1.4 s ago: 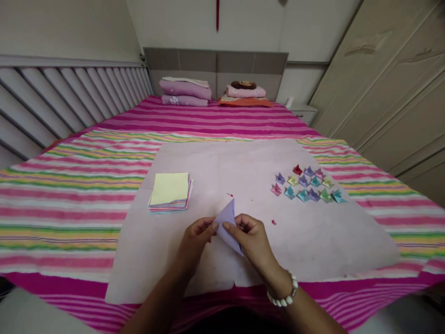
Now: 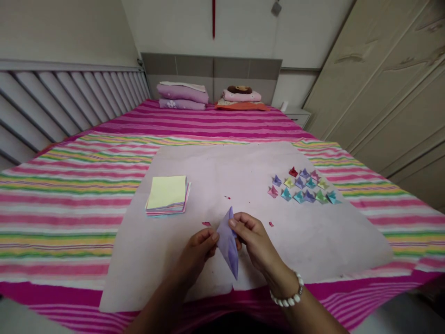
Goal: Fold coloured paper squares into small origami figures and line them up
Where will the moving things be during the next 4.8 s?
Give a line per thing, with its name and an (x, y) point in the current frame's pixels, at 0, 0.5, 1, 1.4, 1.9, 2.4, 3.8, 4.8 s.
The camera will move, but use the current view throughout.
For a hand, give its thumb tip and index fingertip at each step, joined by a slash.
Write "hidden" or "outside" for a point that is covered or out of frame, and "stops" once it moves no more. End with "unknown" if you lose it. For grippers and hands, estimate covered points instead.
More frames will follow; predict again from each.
purple origami paper: (228, 240) (227, 239) (227, 230) (219, 233) (221, 238) (223, 240) (216, 236) (228, 227)
left hand: (220, 233)/(215, 245) (219, 233)/(214, 245) (219, 228)/(220, 226) (220, 235)/(220, 228) (213, 238)/(220, 224) (217, 238)/(224, 228) (219, 232)/(221, 231) (227, 252)/(209, 212)
right hand: (229, 217)/(230, 226) (228, 222)/(228, 226) (225, 231)/(225, 236) (223, 235)/(215, 233) (229, 235)/(222, 226) (226, 233)/(222, 230) (233, 249)/(217, 243) (229, 231)/(229, 230)

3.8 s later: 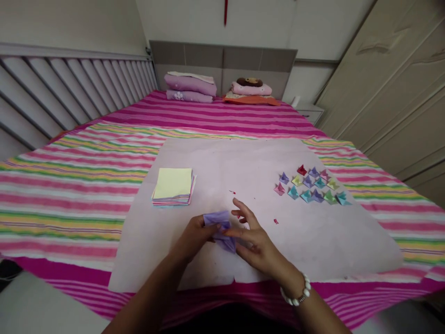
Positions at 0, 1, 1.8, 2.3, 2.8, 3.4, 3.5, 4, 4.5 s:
purple origami paper: (220, 229) (233, 221) (239, 229) (232, 233) (231, 228) (229, 228) (226, 227) (228, 224) (226, 222)
left hand: (224, 225)/(226, 224) (232, 245)/(214, 205) (222, 235)/(230, 225) (219, 228)/(225, 221) (222, 231)/(224, 226) (220, 228)/(223, 228) (219, 227)/(220, 226) (220, 230)/(224, 230) (223, 234)/(223, 239)
right hand: (237, 243)/(222, 236) (234, 225)/(234, 223) (229, 242)/(226, 235) (224, 259)/(222, 224) (228, 234)/(224, 229) (231, 228)/(225, 231) (229, 248)/(223, 224) (232, 236)/(231, 231) (230, 230)/(233, 229)

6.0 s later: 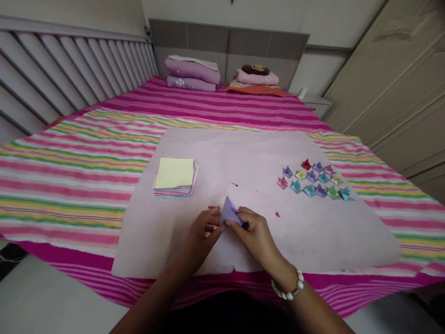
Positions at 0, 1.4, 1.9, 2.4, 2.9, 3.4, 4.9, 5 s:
purple origami paper: (229, 213) (227, 220) (223, 235) (219, 225) (219, 223) (221, 219) (230, 213) (231, 215)
left hand: (221, 227)/(221, 214) (217, 235)/(222, 234) (214, 237)/(218, 244) (218, 236)/(224, 236) (223, 238)/(228, 232) (227, 232)/(229, 228) (227, 221)/(215, 192) (228, 223)/(216, 195)
right hand: (228, 220)/(233, 232) (236, 233)/(226, 232) (233, 236)/(230, 245) (232, 232)/(221, 222) (230, 232)/(226, 238) (229, 236)/(226, 219) (226, 227)/(229, 235) (227, 227)/(231, 236)

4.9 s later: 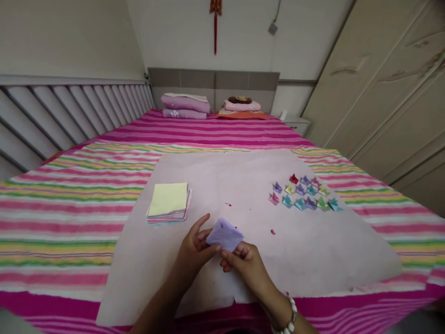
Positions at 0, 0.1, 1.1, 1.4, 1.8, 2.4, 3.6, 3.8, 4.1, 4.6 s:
purple origami paper: (225, 236) (225, 238) (226, 242) (229, 241) (228, 242) (229, 247) (227, 247) (231, 246) (235, 246) (230, 249)
left hand: (221, 244)/(209, 215) (223, 246)/(210, 218) (215, 248)/(208, 243) (217, 250)/(221, 248) (221, 251)/(223, 248) (219, 255)/(229, 253) (225, 252)/(226, 242) (224, 249)/(226, 247) (226, 250)/(229, 252) (221, 245)/(223, 249)
right hand: (221, 251)/(225, 260) (222, 251)/(227, 260) (244, 252)/(238, 256) (239, 250)/(239, 237) (235, 252)/(233, 247) (240, 254)/(229, 258) (229, 249)/(229, 240) (228, 248)/(227, 238) (228, 249)/(230, 234) (233, 239)/(231, 241)

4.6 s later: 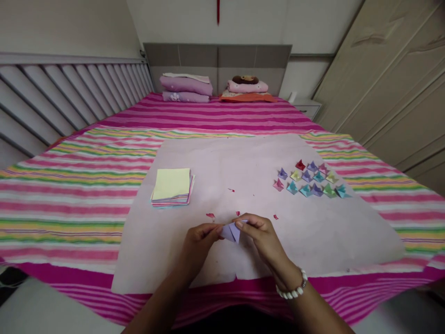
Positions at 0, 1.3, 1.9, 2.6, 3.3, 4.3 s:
purple origami paper: (232, 231) (229, 234) (230, 232) (224, 223) (224, 226) (231, 227)
left hand: (223, 228)/(225, 232) (222, 227)/(227, 227) (222, 229)/(227, 228) (227, 227)/(227, 221) (221, 230)/(222, 216) (228, 235)/(226, 230)
right hand: (235, 222)/(233, 224) (234, 227)/(233, 229) (232, 230)/(231, 227) (232, 228)/(226, 226) stops

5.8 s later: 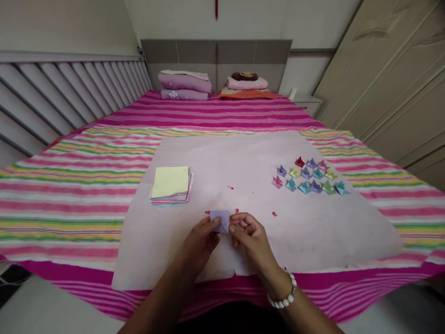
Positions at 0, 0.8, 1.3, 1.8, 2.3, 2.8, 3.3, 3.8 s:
purple origami paper: (220, 221) (223, 215) (221, 224) (224, 229) (223, 227) (225, 225) (224, 222) (224, 220)
left hand: (222, 218)/(222, 221) (227, 224)/(221, 212) (219, 217)/(220, 222) (224, 223)/(226, 223) (219, 218)/(221, 214) (221, 218)/(221, 214) (219, 216)/(221, 217) (218, 216)/(220, 218)
right hand: (229, 227)/(231, 221) (231, 227)/(234, 219) (230, 231)/(230, 222) (232, 231)/(235, 231) (231, 234)/(232, 236) (234, 233)/(231, 237) (236, 231)/(228, 227) (238, 229)/(232, 218)

